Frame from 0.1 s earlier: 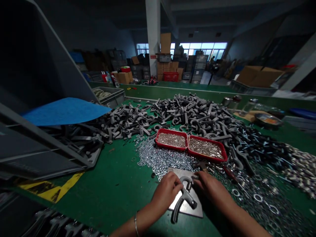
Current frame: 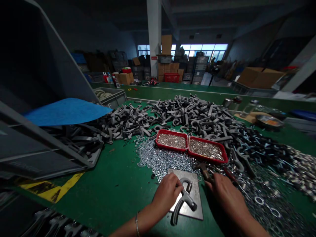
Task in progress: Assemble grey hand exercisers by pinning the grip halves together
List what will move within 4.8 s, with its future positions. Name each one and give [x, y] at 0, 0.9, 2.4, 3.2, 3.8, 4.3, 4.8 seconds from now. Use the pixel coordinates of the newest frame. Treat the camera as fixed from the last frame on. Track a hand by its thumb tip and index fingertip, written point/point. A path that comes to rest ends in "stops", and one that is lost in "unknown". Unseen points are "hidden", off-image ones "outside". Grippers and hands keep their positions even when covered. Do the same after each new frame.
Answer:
grey hand exerciser: [184, 196] [185, 194] [182, 189] [179, 184] [179, 184] [182, 188] [183, 191]
wooden-handled hammer: [208, 179] [206, 204] [218, 193] stops
small red-handled tool: [231, 176] [231, 176] [194, 173] [201, 166] stops
left hand: [180, 185]/[180, 188] [180, 205]/[177, 178] [178, 196]/[178, 181] [170, 139]/[170, 140] [173, 158]/[175, 159] [180, 183]/[180, 185] [180, 183]/[178, 187]
right hand: [206, 183]/[208, 184] [204, 209]/[205, 213] [188, 176]/[188, 177] [205, 154]/[204, 155] [179, 144]/[180, 142] [187, 161]/[188, 164] [191, 185]/[193, 189]

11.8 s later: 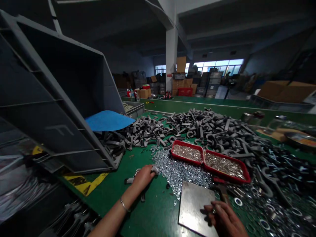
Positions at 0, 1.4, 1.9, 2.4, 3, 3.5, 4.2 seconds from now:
grey hand exerciser (built from a slotted grip half): [154, 170] [180, 209] [154, 183] [157, 184] [198, 217] [186, 202] [196, 207]
steel coil spring: hidden [194, 212] [208, 207] [209, 206] [209, 206] [185, 187] [190, 192]
left hand: [154, 173]/[154, 172] [190, 210]/[189, 211] [161, 181]/[162, 179] [161, 185]/[158, 171] [210, 226]/[205, 211] [191, 192]/[192, 200] [200, 196]/[198, 195]

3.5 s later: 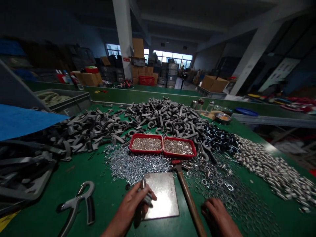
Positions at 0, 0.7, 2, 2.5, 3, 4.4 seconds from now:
grey hand exerciser (built from a slotted grip half): [145, 199] [154, 200] [154, 197] [150, 205] [155, 201] [152, 204]
steel coil spring: [144, 184] [149, 187] [147, 182] [143, 189] [151, 186] [148, 195]
adjusting screw with black knob: hidden hidden hidden hidden [167, 203] [159, 204]
left hand: [150, 186]/[153, 192] [158, 188]/[157, 185] [151, 179]/[156, 184] [149, 187]/[154, 195] [157, 188]/[160, 194] [154, 195]/[156, 198]
right hand: [205, 211]/[204, 213] [164, 198]/[163, 199] unknown

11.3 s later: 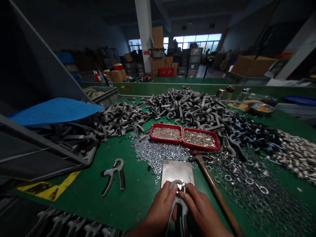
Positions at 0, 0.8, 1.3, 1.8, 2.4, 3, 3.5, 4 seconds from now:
wooden-handled hammer: [214, 187] [214, 187] [214, 187] [214, 187] [214, 187] [214, 187] [204, 166] [203, 175]
grey hand exerciser (built from a slotted grip half): [182, 205] [178, 188] [176, 180] [176, 180] [176, 180] [178, 181] [180, 181] [180, 182]
grey hooked grip half: [174, 200] [172, 181] [171, 171] [171, 171] [171, 171] [176, 170] [180, 167] [177, 169]
steel coil spring: [184, 187] [183, 178] [182, 173] stops

